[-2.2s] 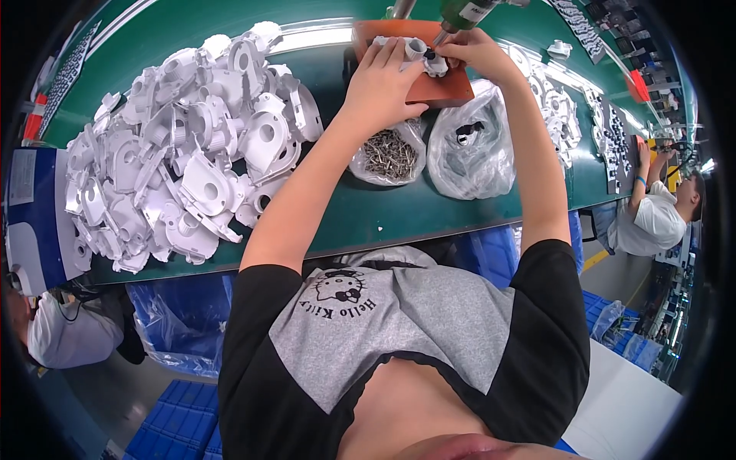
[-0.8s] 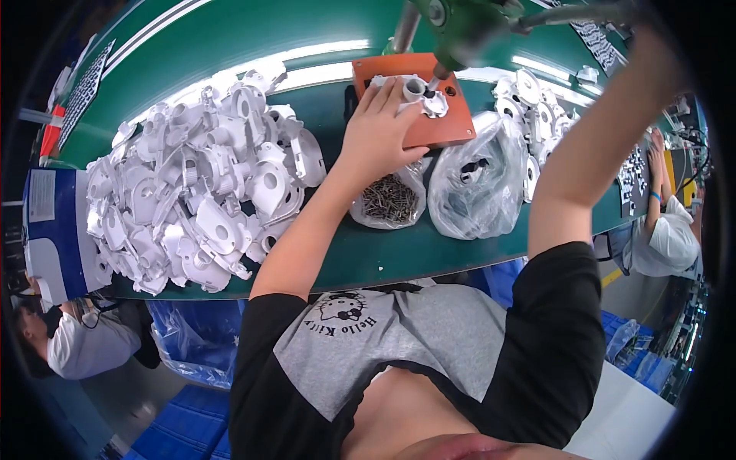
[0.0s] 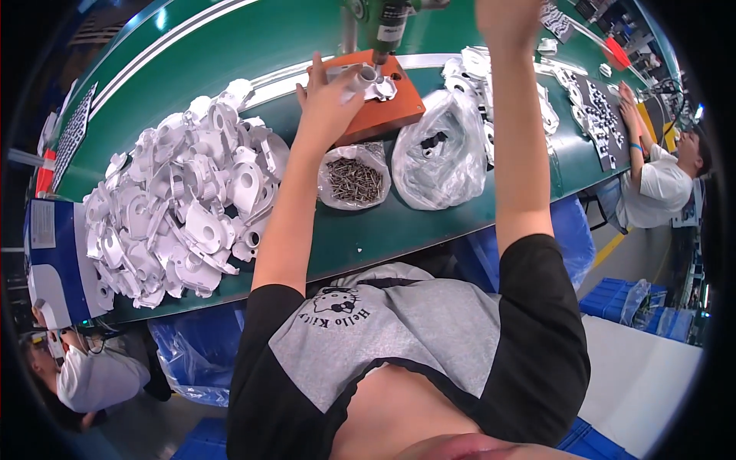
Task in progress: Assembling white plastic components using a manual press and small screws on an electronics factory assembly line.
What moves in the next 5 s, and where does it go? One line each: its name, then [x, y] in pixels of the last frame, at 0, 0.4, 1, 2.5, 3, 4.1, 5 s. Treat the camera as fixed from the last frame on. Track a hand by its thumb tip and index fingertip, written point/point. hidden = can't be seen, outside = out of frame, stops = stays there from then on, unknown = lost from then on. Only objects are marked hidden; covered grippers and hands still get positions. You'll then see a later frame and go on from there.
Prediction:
white plastic housing assembly: [371, 83] [332, 100] [316, 28] stops
white plastic housing: hidden hidden hidden [372, 108] [416, 80] [364, 86] [366, 83]
white plastic cover plate: hidden hidden [496, 139] [405, 120] [429, 83] [376, 91] [383, 88]
small black plastic insert: hidden hidden hidden hidden hidden [441, 148] [414, 82]
left hand: [359, 93]/[354, 66] [321, 83]/[319, 70] [238, 109]/[218, 94] [376, 88]/[373, 76] [427, 109]/[397, 88] [355, 98]/[352, 87] [361, 99]/[359, 93]
right hand: outside [495, 85]/[488, 75] [490, 160]/[495, 142] [395, 127]/[371, 119] [431, 111]/[419, 102] [438, 154]/[441, 151] [420, 90]/[417, 81]

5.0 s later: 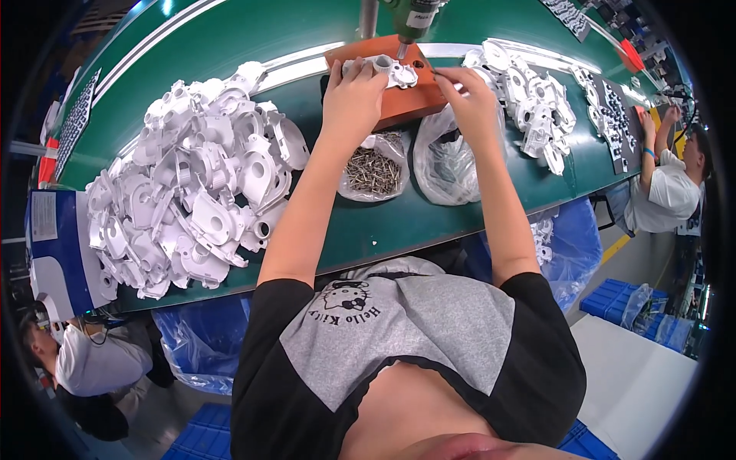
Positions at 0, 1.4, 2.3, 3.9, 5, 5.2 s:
metal press lever: hidden hidden hidden [514, 58] outside outside
white plastic housing: [384, 69] [372, 76] [367, 72] [372, 62] outside outside
small black plastic insert: [435, 71] [399, 67] [399, 67] [399, 67] hidden hidden
left hand: [379, 86]/[377, 80] [373, 89]/[378, 80] [378, 91]/[381, 80] [375, 94]/[379, 81] [300, 13]/[279, 5] [286, 36]/[264, 23]
right hand: [440, 79]/[437, 70] [401, 182]/[404, 174] [406, 63]/[410, 61] [575, 145]/[570, 156] [548, 144]/[547, 135] [554, 172]/[559, 163]

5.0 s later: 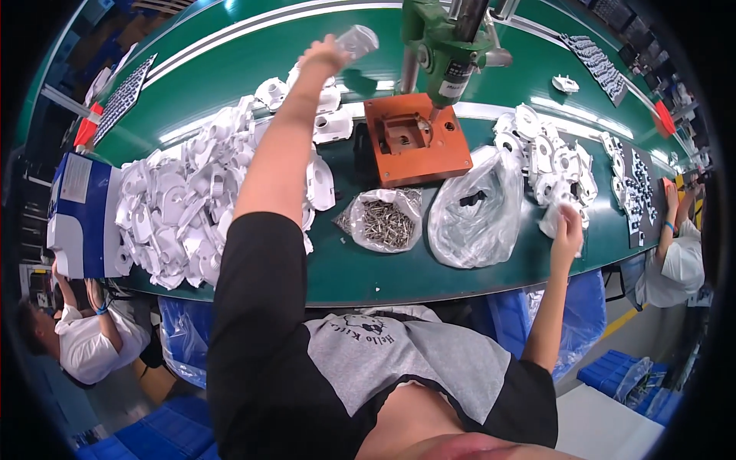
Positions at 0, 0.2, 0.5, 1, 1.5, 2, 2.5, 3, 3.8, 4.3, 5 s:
white plastic housing: hidden hidden hidden hidden hidden hidden [284, 73] [343, 108] [446, 160] [478, 146] [421, 124]
white plastic cover plate: hidden [591, 258] [591, 258] [590, 251] [589, 245] [588, 239] [597, 240] [577, 202] [453, 179] [483, 157] [436, 133]
left hand: [350, 52]/[331, 41] [334, 72]/[315, 54] [333, 86]/[322, 69] [320, 91]/[307, 81] [301, 92]/[292, 97] [278, 70]/[276, 66] [272, 70]/[275, 68] [319, 89]/[340, 90] [435, 136]/[454, 155] [459, 167]/[453, 151] [416, 140]/[416, 129]
right hand: [564, 215]/[565, 206] [566, 244]/[572, 235] [552, 223]/[564, 211] [578, 226]/[594, 224] [578, 225]/[589, 222] [589, 243]/[598, 232] [593, 251]/[596, 247] [582, 205]/[588, 190] [461, 170]/[461, 137] [493, 157]/[499, 131] [488, 196]/[491, 190]

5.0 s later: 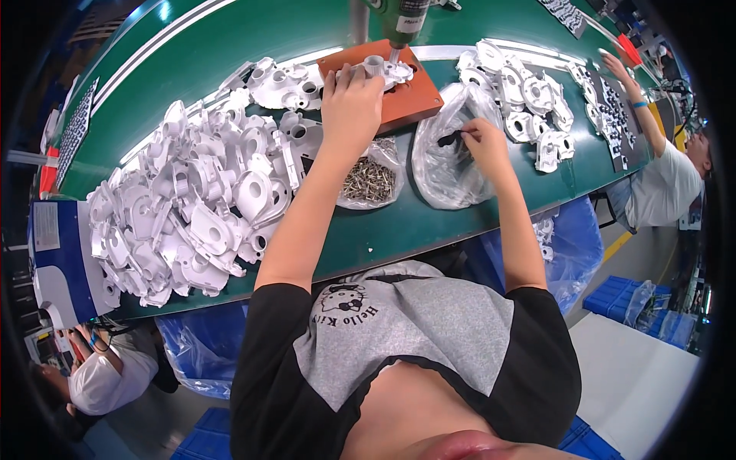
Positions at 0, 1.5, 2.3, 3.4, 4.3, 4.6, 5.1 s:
small black plastic insert: [459, 133] [393, 72] [393, 72] [393, 72] [393, 72] [393, 72] hidden
left hand: [377, 88]/[375, 77] [383, 120]/[377, 86] stops
right hand: [463, 134]/[465, 127] [379, 175]/[373, 166] [420, 83]/[416, 85] [401, 65]/[404, 60] [403, 62]/[406, 58] [400, 64]/[406, 61] [403, 81]/[398, 71]

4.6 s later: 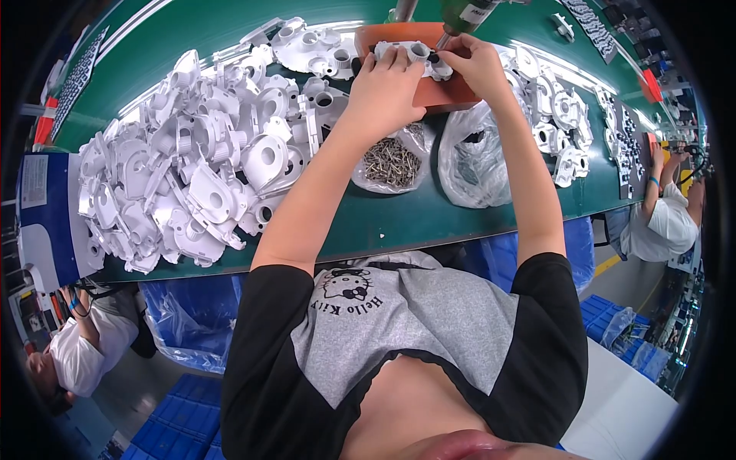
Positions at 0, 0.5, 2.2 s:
left hand: [415, 103]/[413, 68] [417, 105]/[415, 69] [435, 78]/[419, 34]
right hand: [442, 51]/[447, 49] [442, 68]/[438, 57] [693, 147]/[665, 119]

